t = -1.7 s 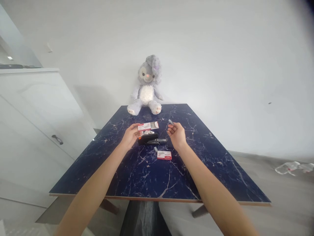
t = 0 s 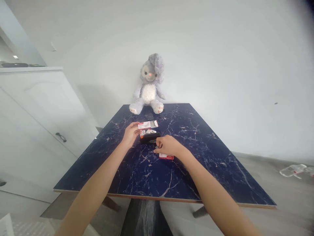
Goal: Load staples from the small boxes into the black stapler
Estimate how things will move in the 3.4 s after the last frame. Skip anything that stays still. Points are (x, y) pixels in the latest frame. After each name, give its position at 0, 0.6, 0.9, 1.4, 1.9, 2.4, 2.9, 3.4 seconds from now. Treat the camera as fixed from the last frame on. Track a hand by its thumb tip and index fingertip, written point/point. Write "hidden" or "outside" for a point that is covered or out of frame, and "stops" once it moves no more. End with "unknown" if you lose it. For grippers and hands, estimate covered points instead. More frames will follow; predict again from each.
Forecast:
open red and white staple box: (147, 125) (147, 125) (150, 127) (149, 126) (150, 127) (151, 127) (152, 129) (152, 129)
short silver staple strip: (156, 149) (159, 130) (162, 127) hidden hidden hidden hidden hidden
left hand: (140, 127)/(139, 124) (141, 127)/(140, 124) (144, 128)/(143, 125) (142, 127)/(141, 125) (144, 128)/(142, 126) (145, 129)/(144, 126) (147, 129)/(146, 127) (147, 130)/(147, 128)
right hand: (156, 150)/(159, 147) (160, 132)/(159, 132) (164, 127)/(164, 125) (170, 138)/(165, 134) (165, 135)/(163, 133) (168, 126)/(165, 125) (163, 127)/(161, 127) (163, 129)/(163, 125)

